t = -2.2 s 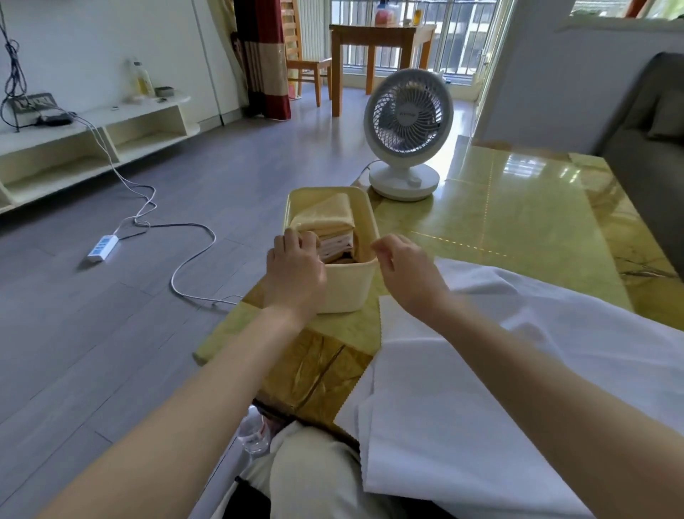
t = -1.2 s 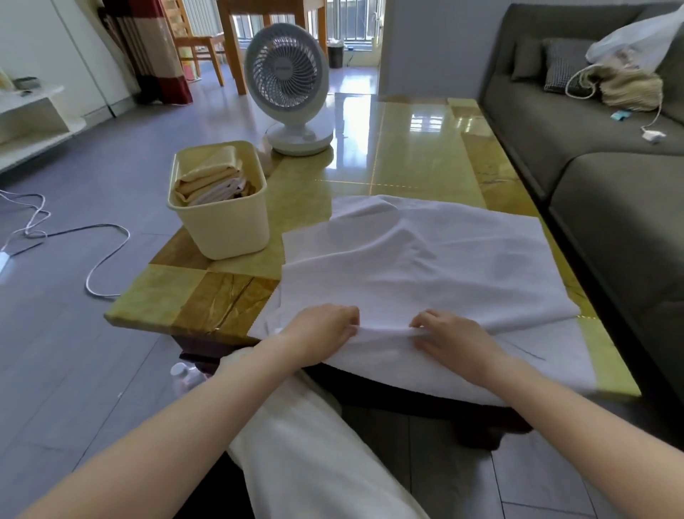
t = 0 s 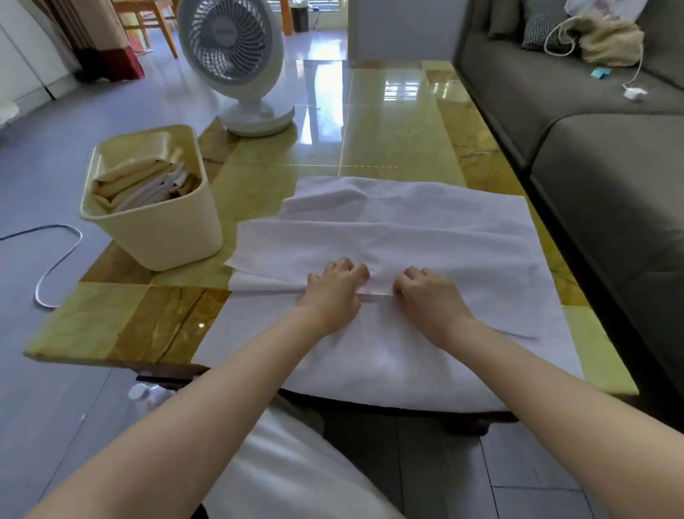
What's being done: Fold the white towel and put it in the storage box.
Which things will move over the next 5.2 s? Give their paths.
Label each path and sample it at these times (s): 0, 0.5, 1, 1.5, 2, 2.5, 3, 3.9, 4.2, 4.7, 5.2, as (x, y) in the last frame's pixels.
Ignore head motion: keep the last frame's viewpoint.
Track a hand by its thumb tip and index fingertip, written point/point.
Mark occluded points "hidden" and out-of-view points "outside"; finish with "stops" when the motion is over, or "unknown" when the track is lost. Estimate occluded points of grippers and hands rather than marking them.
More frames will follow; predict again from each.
white towel: (390, 273) (401, 318) (424, 355) (388, 297) (361, 270) (355, 268) (376, 258) (383, 304) (393, 346) (393, 333) (381, 329)
left hand: (354, 292)/(364, 273) (352, 317)/(360, 322) (377, 366)/(363, 374) (308, 238)/(313, 244) (294, 210)/(292, 213) (291, 209)/(289, 210) (359, 267)/(355, 267) (329, 305)/(319, 323) (332, 337)/(319, 349) (373, 289)/(371, 275) (391, 273)/(388, 240)
right hand: (413, 312)/(409, 305) (451, 324)/(444, 319) (477, 317)/(473, 322) (445, 219)/(436, 219) (405, 193)/(407, 193) (398, 192)/(398, 188) (366, 278)/(361, 264) (449, 318)/(463, 325) (453, 358)/(471, 361) (489, 286)/(493, 253) (422, 255)/(424, 235)

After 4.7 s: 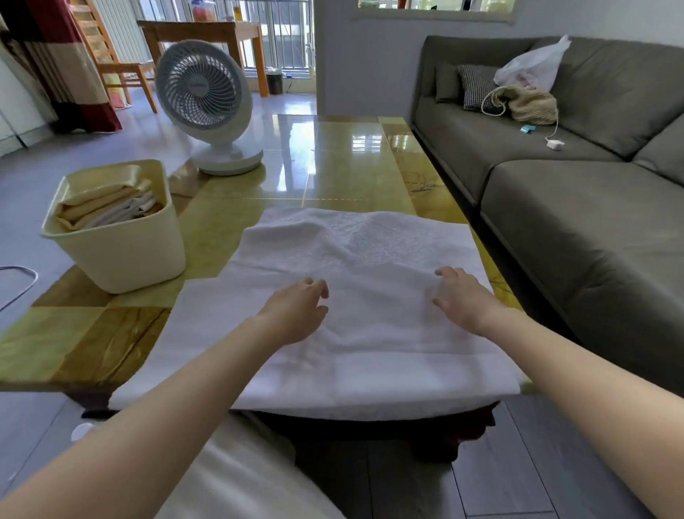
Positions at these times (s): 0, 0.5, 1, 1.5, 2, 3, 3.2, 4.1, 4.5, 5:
white towel: (347, 340) (337, 344) (337, 345) (337, 345) (324, 344) (329, 338) (329, 342) (332, 315) (326, 303) (326, 299)
left hand: (327, 300)/(327, 288) (347, 288)/(344, 259) (348, 287)/(343, 257) (342, 284)/(339, 261) (295, 266)/(292, 267) (319, 340)/(324, 340) (317, 363)/(321, 357) (282, 289)/(285, 291) (278, 277)/(283, 277) (286, 263)/(290, 266)
right hand: (434, 294)/(436, 266) (376, 271)/(378, 254) (395, 262)/(397, 255) (394, 274)/(387, 252) (345, 275)/(347, 265) (328, 353)/(329, 340) (319, 404)/(328, 365) (393, 284)/(395, 279) (367, 271)/(374, 269) (356, 266)/(366, 264)

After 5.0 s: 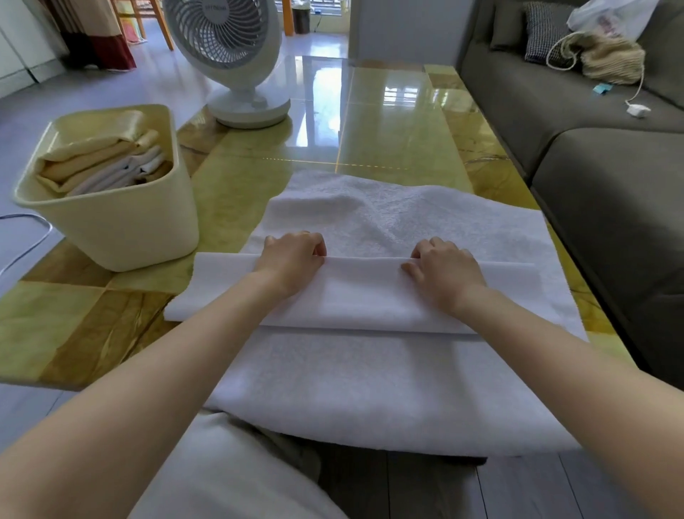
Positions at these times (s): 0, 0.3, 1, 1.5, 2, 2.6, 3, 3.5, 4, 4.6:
white towel: (363, 294) (361, 293) (362, 305) (368, 330) (373, 330) (368, 334) (357, 346) (403, 325) (410, 324) (415, 330)
left hand: (319, 247)/(322, 251) (319, 251)/(321, 246) (258, 300)/(272, 293) (234, 341)/(226, 329) (197, 346)/(152, 333) (161, 315)/(133, 286) (203, 308)/(196, 276) (324, 332)/(330, 296) (271, 335)/(276, 294) (274, 348)/(302, 310)
right hand: (404, 258)/(415, 254) (366, 263)/(360, 248) (345, 324)/(319, 303) (313, 342)/(301, 328) (253, 360)/(268, 322) (234, 345)/(254, 309) (250, 300)/(246, 317) (335, 307)/(330, 312) (356, 302)/(352, 303) (348, 346)/(366, 316)

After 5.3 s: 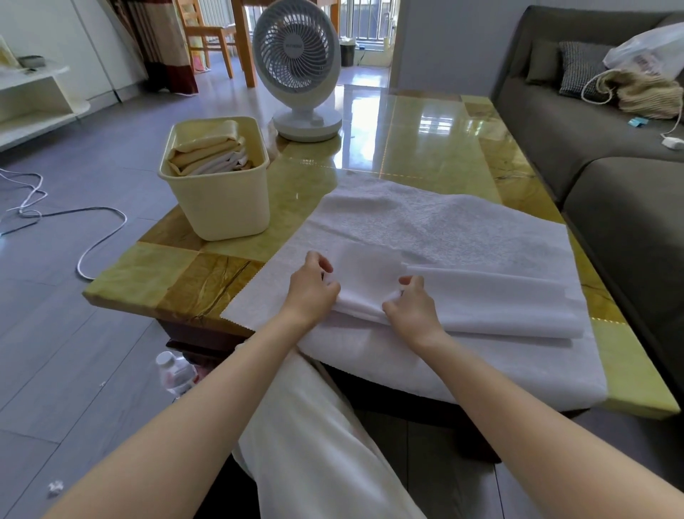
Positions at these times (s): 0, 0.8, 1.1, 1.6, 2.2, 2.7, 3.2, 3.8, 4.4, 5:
white towel: (444, 296) (370, 303) (355, 300) (363, 301) (360, 293) (355, 293) (320, 284) (324, 291) (327, 284) (321, 285)
left hand: (332, 277)/(329, 268) (248, 289)/(266, 268) (353, 286)/(366, 270) (405, 276)/(405, 264) (401, 260)/(398, 260) (424, 311)/(413, 287) (366, 254)/(360, 252) (346, 276)/(352, 262) (318, 307)/(312, 289) (315, 311)/(310, 306)
right hand: (392, 298)/(401, 278) (327, 301)/(326, 291) (422, 302)/(424, 285) (476, 300)/(494, 290) (473, 297)/(493, 322) (460, 296)/(470, 305) (379, 294)/(372, 269) (408, 338)/(385, 315) (363, 299)/(352, 299) (348, 318)/(325, 287)

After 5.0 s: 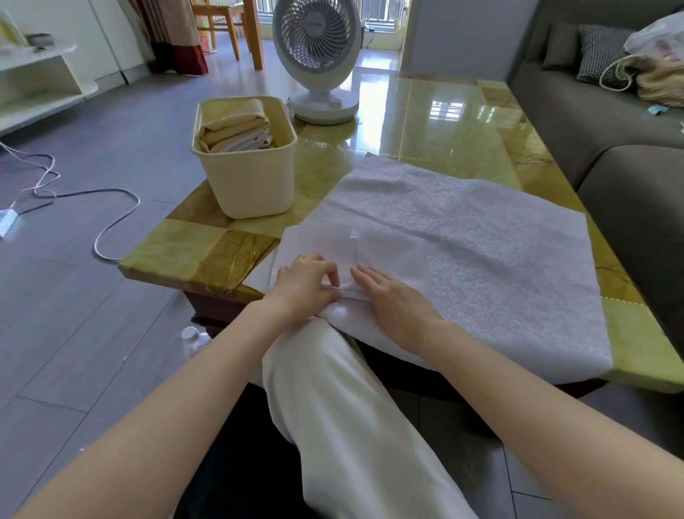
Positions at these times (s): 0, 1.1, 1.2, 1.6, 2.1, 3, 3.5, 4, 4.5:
white towel: (348, 262) (397, 263) (399, 266) (397, 269) (397, 269) (287, 68) (209, 62) (227, 112) (228, 116)
left hand: (342, 287)/(337, 282) (426, 274)/(425, 267) (406, 266)/(414, 256) (386, 272)/(383, 251) (387, 273)/(384, 247) (244, 138)/(251, 137) (202, 138)/(213, 144) (196, 137)/(193, 117) (195, 134)/(195, 124)
right hand: (375, 294)/(352, 264) (425, 254)/(417, 269) (426, 258)/(420, 269) (423, 263)/(436, 269) (421, 269)/(433, 276) (316, 46)/(310, 49) (241, 59)/(235, 68) (242, 104)/(240, 101) (254, 114)/(242, 120)

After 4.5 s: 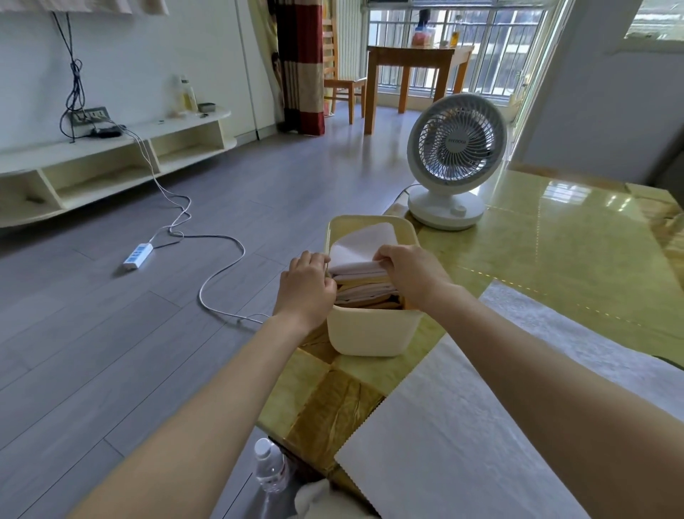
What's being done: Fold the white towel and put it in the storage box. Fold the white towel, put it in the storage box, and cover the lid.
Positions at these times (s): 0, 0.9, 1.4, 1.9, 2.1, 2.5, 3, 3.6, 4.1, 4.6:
white towel: (502, 417) (627, 478) (640, 501) outside outside outside outside outside (642, 483) outside
left hand: (326, 271)/(327, 255) (482, 446)/(482, 417) outside outside outside outside outside (565, 456)/(551, 457) (551, 400)/(561, 368) outside/(565, 517)
right hand: (389, 254)/(373, 254) (570, 478)/(581, 444) outside/(591, 518) outside outside outside outside outside outside outside

